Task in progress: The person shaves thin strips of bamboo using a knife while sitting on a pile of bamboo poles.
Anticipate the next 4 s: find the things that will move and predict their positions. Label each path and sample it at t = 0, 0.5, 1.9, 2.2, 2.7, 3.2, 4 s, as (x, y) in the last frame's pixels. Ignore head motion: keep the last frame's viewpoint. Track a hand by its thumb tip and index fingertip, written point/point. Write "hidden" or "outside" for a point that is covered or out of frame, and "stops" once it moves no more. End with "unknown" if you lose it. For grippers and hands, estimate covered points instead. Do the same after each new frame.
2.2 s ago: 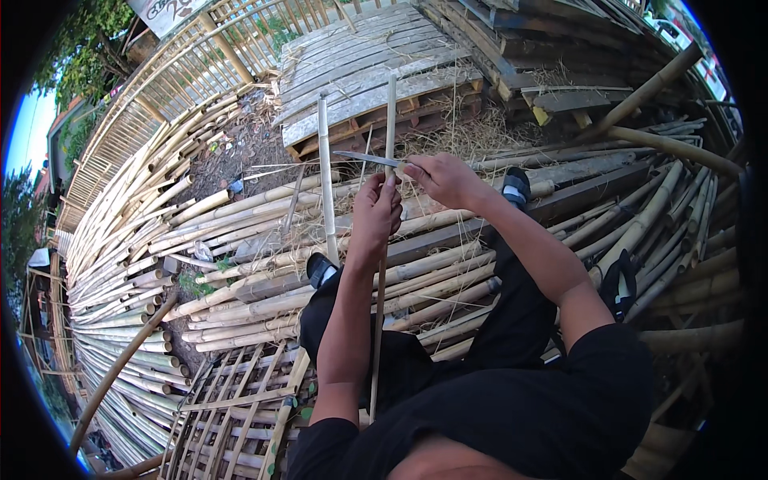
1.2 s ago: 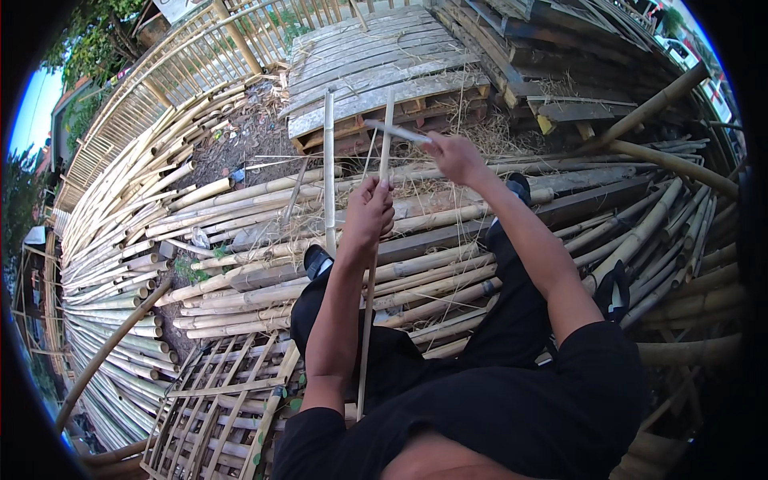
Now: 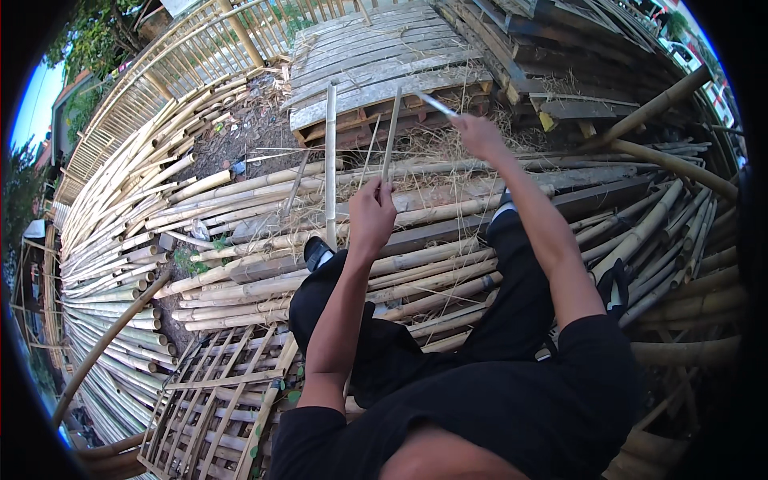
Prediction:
knife with black handle: (446, 110) (400, 154) (460, 108) (466, 107) (480, 98) (485, 99) (452, 135)
long thin bamboo strip: (373, 234) (377, 224) (392, 217) (392, 225) (386, 216) (441, 113) (372, 106)
left hand: (390, 183)/(391, 188) (393, 173)/(392, 193) (418, 168)/(419, 183) (418, 167)/(419, 182) (415, 147)/(421, 165) (465, 122)/(444, 130) (399, 144)/(398, 139)
right hand: (454, 119)/(462, 128) (417, 160)/(425, 164) (452, 119)/(457, 127) (456, 119)/(456, 124) (465, 101)/(475, 116) (472, 90)/(465, 94) (439, 162)/(434, 172)

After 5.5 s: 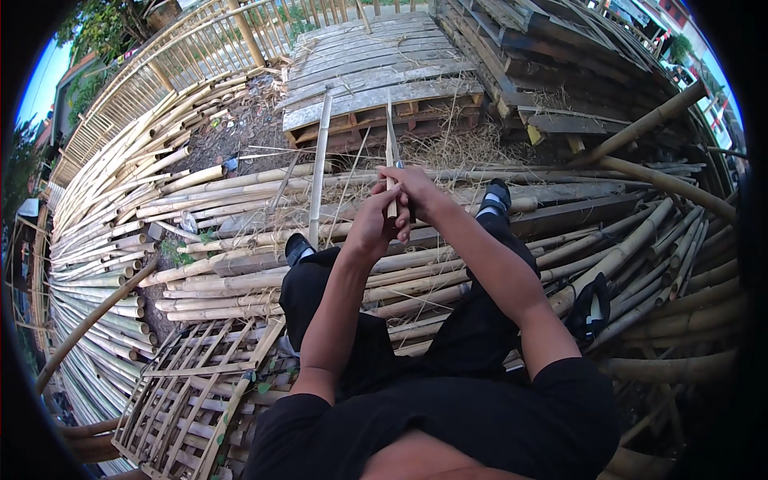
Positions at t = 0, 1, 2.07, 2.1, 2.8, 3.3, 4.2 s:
knife with black handle: (396, 154) (404, 138) (425, 124) (424, 125) (385, 184) (378, 192) (386, 179)
long thin bamboo strip: (391, 162) (347, 105) (381, 119) (381, 126) (378, 155) (370, 163) (373, 164)
left hand: (396, 184)/(402, 197) (358, 85)/(357, 99) (382, 131)/(388, 140) (384, 143)/(392, 151) (387, 194)/(395, 195) (383, 204)/(389, 206) (383, 206)/(391, 214)
right hand: (384, 168)/(381, 186) (398, 131)/(386, 146) (418, 115)/(406, 129) (416, 116)/(405, 129) (395, 185)/(409, 186) (392, 193)/(401, 195) (396, 182)/(404, 184)

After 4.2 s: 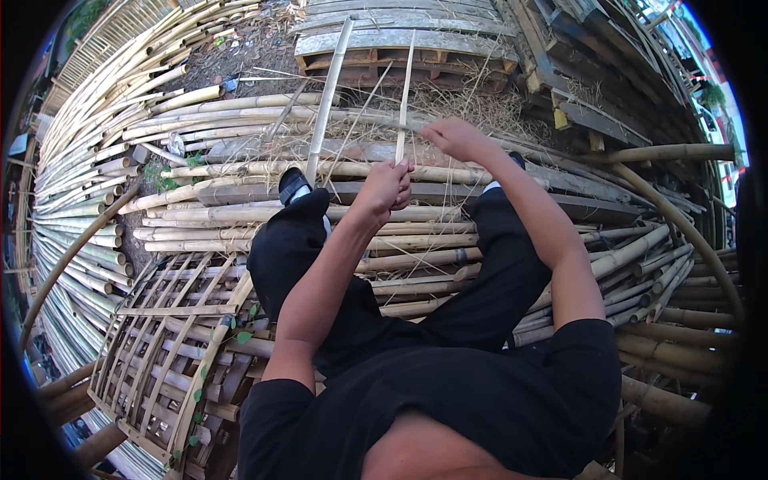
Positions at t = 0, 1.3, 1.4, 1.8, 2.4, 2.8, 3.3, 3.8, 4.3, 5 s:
knife with black handle: (410, 128) (419, 116) (414, 119) (410, 110) (404, 90) (412, 86) (404, 87) (395, 92) (420, 83) (420, 82)
long thin bamboo strip: (403, 110) (409, 107) (405, 105) (397, 95) (392, 72) (391, 70) (391, 74) (386, 73) (402, 74) (395, 73)
left hand: (406, 158)/(412, 169) (420, 167)/(408, 172) (419, 161)/(416, 173) (401, 128)/(413, 142) (392, 97)/(392, 126) (395, 99)/(392, 127) (395, 97)/(387, 130) (388, 95)/(382, 131) (404, 102)/(395, 135) (400, 103)/(394, 128)
right hand: (421, 134)/(428, 137) (429, 122)/(440, 130) (428, 124)/(440, 131) (422, 116)/(436, 131) (413, 100)/(422, 115) (420, 96)/(425, 108) (412, 98)/(419, 113) (403, 98)/(408, 112) (427, 93)/(433, 104) (427, 89)/(436, 109)

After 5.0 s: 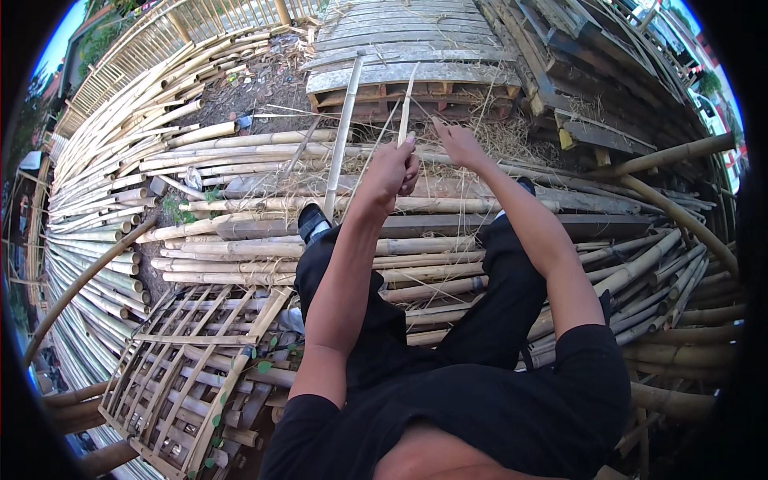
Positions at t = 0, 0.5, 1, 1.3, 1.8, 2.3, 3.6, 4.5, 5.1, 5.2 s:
knife with black handle: (430, 116) (450, 115) (441, 123) (447, 137) (454, 140) (416, 133) (452, 132) (466, 135) stops
long thin bamboo strip: (406, 112) (420, 109) (421, 106) (426, 106) (432, 112) (442, 115) (453, 103) (468, 102) stops
left hand: (412, 140)/(407, 165) (424, 126)/(442, 138) (422, 128)/(440, 137) (430, 131)/(449, 144) (439, 150)/(442, 186) (424, 155)/(414, 155) (448, 154)/(438, 158) (453, 152)/(449, 148) (458, 153)/(450, 151) (461, 154)/(452, 152)
right hand: (437, 123)/(446, 142) (453, 111)/(436, 132) (454, 120)/(432, 132) (466, 119)/(434, 133) (487, 122)/(438, 125) (448, 147)/(448, 136) (468, 139)/(458, 148) (493, 132)/(476, 144) stops

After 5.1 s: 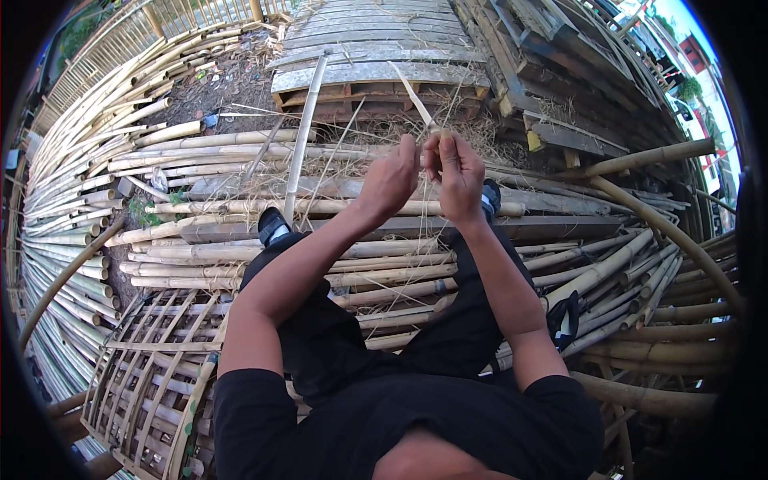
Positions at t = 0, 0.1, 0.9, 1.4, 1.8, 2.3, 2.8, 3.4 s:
knife with black handle: (420, 139) (421, 139) (402, 119) (422, 131) (404, 124) (414, 128) (390, 119) (405, 114)
long thin bamboo strip: (418, 103) (420, 102) (404, 108) (417, 106) (406, 108) (416, 108) (403, 111) (411, 107)
left hand: (415, 156)/(407, 154) (419, 158)/(409, 155) (398, 131)/(383, 134) (408, 142)/(399, 141) (395, 143)/(387, 142) (402, 143)/(395, 142) (378, 142)/(374, 140) (392, 136)/(386, 133)
right hand: (444, 138)/(427, 149) (449, 135)/(431, 146) (419, 149)/(406, 164) (439, 140)/(423, 157) (422, 147)/(410, 164) (436, 142)/(422, 159) (417, 148)/(405, 166) (431, 142)/(415, 159)

